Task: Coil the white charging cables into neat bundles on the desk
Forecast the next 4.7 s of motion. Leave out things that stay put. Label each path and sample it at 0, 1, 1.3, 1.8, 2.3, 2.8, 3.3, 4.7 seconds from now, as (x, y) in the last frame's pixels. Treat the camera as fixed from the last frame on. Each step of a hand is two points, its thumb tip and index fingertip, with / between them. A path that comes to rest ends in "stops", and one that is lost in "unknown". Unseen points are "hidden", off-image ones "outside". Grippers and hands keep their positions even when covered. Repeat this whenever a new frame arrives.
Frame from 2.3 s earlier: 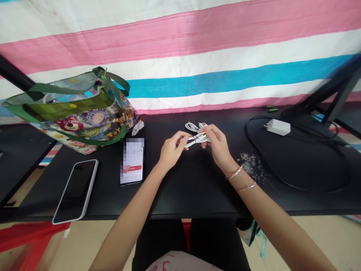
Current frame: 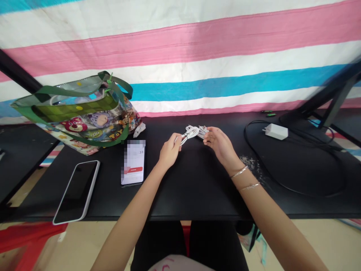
white charging cable: (189, 135) (182, 138) (182, 137) (184, 140) stops
white charging cable: (191, 129) (195, 131) (193, 134) (192, 138) stops
left hand: (179, 137)/(183, 141) (175, 141)/(176, 142) (178, 141)/(177, 138) (179, 138)/(180, 142) (175, 139)/(179, 139) (174, 138)/(179, 139) (172, 137)/(176, 137) (174, 140)/(179, 140)
right hand: (208, 127)/(206, 131) (201, 140)/(197, 137) (197, 143)/(191, 141) (194, 142)/(189, 143) (212, 132)/(207, 134) (212, 133)/(208, 133) (216, 130)/(212, 131) (216, 133)/(211, 135)

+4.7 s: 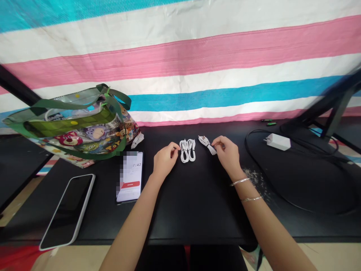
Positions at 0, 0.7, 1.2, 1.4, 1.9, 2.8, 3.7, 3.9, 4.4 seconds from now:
white charging cable: (208, 145) (207, 145) (207, 144) (209, 143) (193, 148) (193, 145) (188, 148) (188, 147) (191, 146)
black cable tie: (208, 145) (208, 145) (208, 145) (204, 146) (192, 151) stops
left hand: (174, 152)/(179, 151) (174, 152)/(179, 151) (174, 152)/(179, 148) (173, 152)/(179, 147) (186, 151)/(188, 148) (192, 152)/(190, 143) (189, 147)/(196, 143) (189, 148)/(196, 145) (190, 150)/(195, 154)
right hand: (216, 145)/(211, 147) (216, 148)/(211, 147) (206, 150)/(205, 145) (210, 148)/(208, 144) (196, 151)/(195, 149) (195, 151)/(196, 149) (193, 155)/(192, 156) (193, 155)/(191, 157) (195, 152)/(194, 156)

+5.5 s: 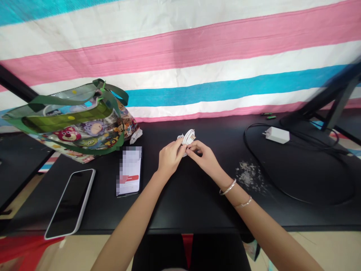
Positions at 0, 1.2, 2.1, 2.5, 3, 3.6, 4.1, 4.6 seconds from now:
white charging cable: (188, 139) (189, 140) (187, 140) (188, 140) (188, 141) (186, 140) (195, 148) (185, 140)
black cable tie: (187, 146) (187, 145) (186, 144) (187, 145) (187, 145) (184, 143) (211, 137) (203, 141)
left hand: (183, 145)/(186, 142) (184, 147)/(188, 134) (184, 146)/(186, 133) (184, 147)/(187, 135) (186, 147)/(188, 135) (182, 144)/(185, 133) (192, 152)/(196, 140) (183, 144)/(183, 132)
right hand: (185, 151)/(187, 150) (195, 145)/(190, 147) (189, 146)/(190, 149) (188, 146)/(192, 149) (190, 148)/(192, 148) (193, 147)/(192, 153) (208, 135)/(211, 138) (206, 142)/(205, 145)

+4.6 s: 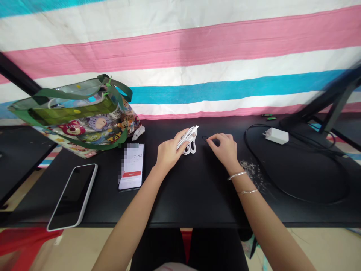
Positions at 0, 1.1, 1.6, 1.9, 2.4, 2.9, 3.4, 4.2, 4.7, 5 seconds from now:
white charging cable: (188, 137) (189, 138) (190, 139) (192, 137) (193, 139) (190, 138) (187, 134) (175, 129) stops
left hand: (185, 141)/(186, 129) (187, 142)/(187, 132) (187, 143)/(189, 134) (187, 143)/(190, 132) (189, 144)/(192, 137) (187, 144)/(189, 137) (184, 141)/(185, 138) (173, 130)/(172, 133) stops
right hand: (208, 140)/(207, 143) (196, 146)/(192, 150) (196, 146)/(194, 150) (197, 144)/(194, 148) (195, 145)/(197, 146) (192, 146)/(193, 147) (199, 143)/(202, 143) (214, 137)/(218, 137) stops

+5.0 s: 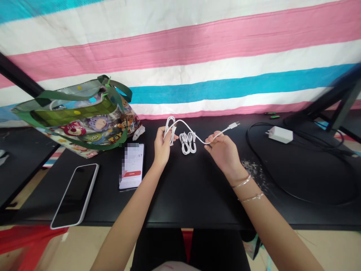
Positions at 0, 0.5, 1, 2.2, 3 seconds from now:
white charging cable: (174, 129) (174, 130) (175, 130) (170, 135) (172, 137)
left hand: (172, 129)/(171, 132) (172, 129)/(171, 132) (175, 129)/(172, 132) (156, 127)/(157, 133) (168, 126)/(171, 131)
right hand: (214, 137)/(217, 136) (212, 138)/(217, 136) (213, 138)/(219, 137) (244, 138)/(252, 137) (229, 128)/(237, 128)

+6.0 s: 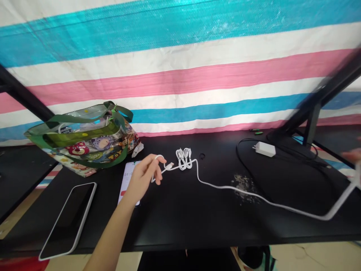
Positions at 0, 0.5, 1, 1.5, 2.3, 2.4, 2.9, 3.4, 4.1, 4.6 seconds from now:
white charging cable: (220, 187) (210, 201) (215, 167) (205, 177) (200, 178) (200, 177) (202, 174) (208, 168) (210, 174) (197, 175)
left hand: (160, 157)/(163, 164) (174, 182)/(174, 185) (207, 175)/(215, 178) (214, 168)/(211, 169) (200, 164)/(206, 166) (201, 165)/(208, 168) (201, 169)/(207, 170) (202, 171)/(208, 171) (204, 169)/(204, 171) (197, 170)/(200, 163)

